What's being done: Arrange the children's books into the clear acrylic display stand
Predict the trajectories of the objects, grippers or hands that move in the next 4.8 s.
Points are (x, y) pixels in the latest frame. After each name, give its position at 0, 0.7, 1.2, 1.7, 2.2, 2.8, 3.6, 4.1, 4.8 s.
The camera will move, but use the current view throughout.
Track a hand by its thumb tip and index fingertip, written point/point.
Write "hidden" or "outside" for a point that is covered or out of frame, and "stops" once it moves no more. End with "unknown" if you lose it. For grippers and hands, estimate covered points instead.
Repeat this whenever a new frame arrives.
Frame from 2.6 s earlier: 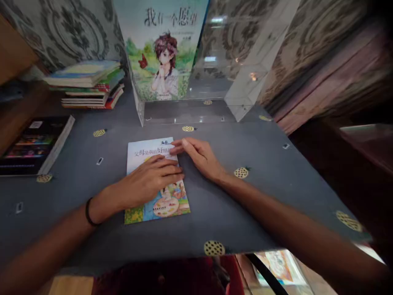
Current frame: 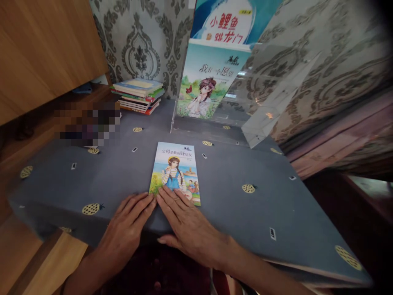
light blue book with girl in straw hat on cover: (175, 170) (177, 170) (176, 173) (174, 171) (188, 144) (184, 159) (183, 173) (175, 177) (174, 177)
left hand: (140, 216)/(159, 201) (159, 188)/(171, 178) (164, 167)/(166, 154) unknown
right hand: (155, 242)/(153, 197) (152, 172)/(153, 156) (180, 171)/(185, 154) (181, 181)/(185, 158) (207, 142)/(198, 138) (191, 168)/(182, 164) (193, 166)/(189, 154) (192, 162)/(178, 153) (147, 171)/(145, 148)

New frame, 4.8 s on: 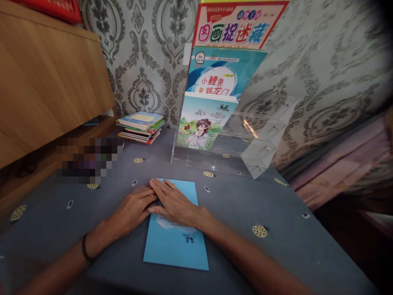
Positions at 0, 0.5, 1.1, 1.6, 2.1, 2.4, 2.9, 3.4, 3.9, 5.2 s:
light blue book with girl in straw hat on cover: (175, 218) (175, 217) (176, 216) (176, 218) (174, 218) (175, 218) (175, 211) (177, 210) (186, 173) (187, 165)
left hand: (156, 205)/(165, 200) (157, 203)/(163, 195) (190, 230)/(201, 213) outside (157, 283)/(183, 235) (149, 230)/(167, 207) (154, 218)/(168, 216) (160, 209)/(174, 206) (172, 174)/(173, 177) (171, 162)/(167, 161)
right hand: (145, 213)/(145, 183) (184, 197)/(179, 178) (196, 187)/(185, 173) (188, 197)/(182, 177) (182, 211)/(176, 187) (181, 234)/(171, 207) (185, 251)/(173, 235) (188, 248)/(180, 225) (211, 188)/(197, 176) (209, 171)/(205, 172)

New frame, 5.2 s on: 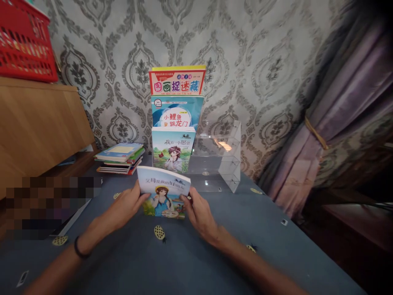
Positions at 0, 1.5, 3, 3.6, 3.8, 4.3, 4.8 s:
light blue book with girl in straw hat on cover: (163, 193) (176, 159) (172, 169) stops
left hand: (147, 193)/(144, 192) (159, 160)/(157, 162) (155, 166)/(153, 168) (155, 168)/(153, 170) stops
right hand: (183, 196)/(180, 198) (190, 165)/(191, 166) (188, 171)/(189, 167) (190, 170)/(187, 167) (188, 177)/(187, 172) (187, 177)/(188, 179) (186, 177)/(188, 180)

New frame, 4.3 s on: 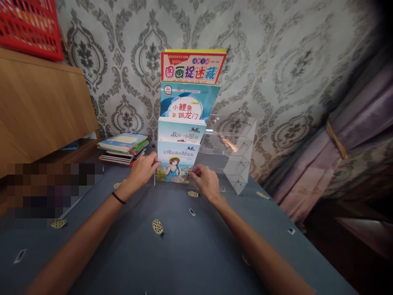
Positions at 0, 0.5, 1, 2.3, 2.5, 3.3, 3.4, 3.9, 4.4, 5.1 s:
light blue book with girl in straw hat on cover: (176, 163) (176, 163) (177, 164) (177, 162) (178, 163) (177, 164) (177, 164) (177, 163) (177, 163) (177, 171)
right hand: (191, 173)/(192, 175) (190, 173)/(191, 177) (187, 171)/(193, 178) (191, 168)/(193, 176) (192, 169)/(193, 176) (192, 168)/(193, 175) (192, 168)/(192, 174) (192, 170)/(188, 167) (191, 169)/(187, 170) (192, 170)/(191, 181)

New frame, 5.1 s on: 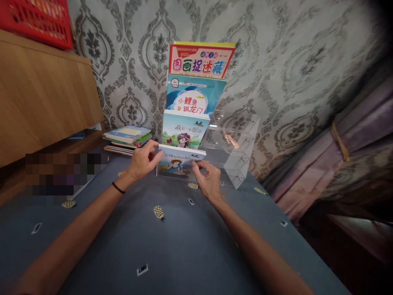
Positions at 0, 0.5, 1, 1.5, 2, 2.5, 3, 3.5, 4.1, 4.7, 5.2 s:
black book with colorful picture grid: (69, 175) (69, 175) (75, 179) (96, 202) (136, 241) (138, 242) (138, 240) (136, 240) (136, 241) (139, 240) (150, 244)
left hand: (161, 152)/(158, 149) (114, 158)/(116, 156) (88, 168)/(85, 161) (117, 192)/(114, 178) (146, 237)/(148, 202) (135, 235)/(134, 207) (134, 229)/(144, 214) (133, 231)/(143, 214) (132, 235)/(133, 213) (133, 235)/(134, 213) (133, 236)/(132, 238)
right hand: (193, 162)/(192, 172) (175, 183)/(178, 194) (168, 188)/(173, 199) (166, 190)/(171, 201) (162, 197)/(162, 201) (151, 218)/(154, 207) (143, 228)/(141, 212) (136, 242)/(140, 212) (138, 242)/(147, 210) (162, 279)/(163, 227) (170, 207)/(164, 203)

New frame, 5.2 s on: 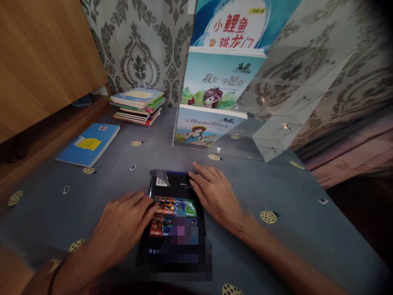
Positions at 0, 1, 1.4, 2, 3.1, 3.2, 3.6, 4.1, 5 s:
black book with colorful picture grid: (173, 215) (175, 217) (176, 216) (178, 216) (178, 215) (178, 215) (178, 221) (173, 217) (172, 235)
left hand: (154, 205)/(153, 204) (152, 186)/(162, 174) (181, 196)/(184, 181) (189, 211)/(202, 202) (190, 271)/(203, 259) (188, 261)/(198, 256) (168, 220)/(180, 219) (145, 235)/(163, 217) (137, 268)/(159, 256)
right hand: (191, 179)/(183, 174) (191, 191)/(182, 174) (202, 184)/(191, 166) (203, 184)/(189, 169) (202, 235)/(187, 213) (207, 259)/(191, 229) outside/(163, 286) outside/(132, 273) outside/(190, 294)

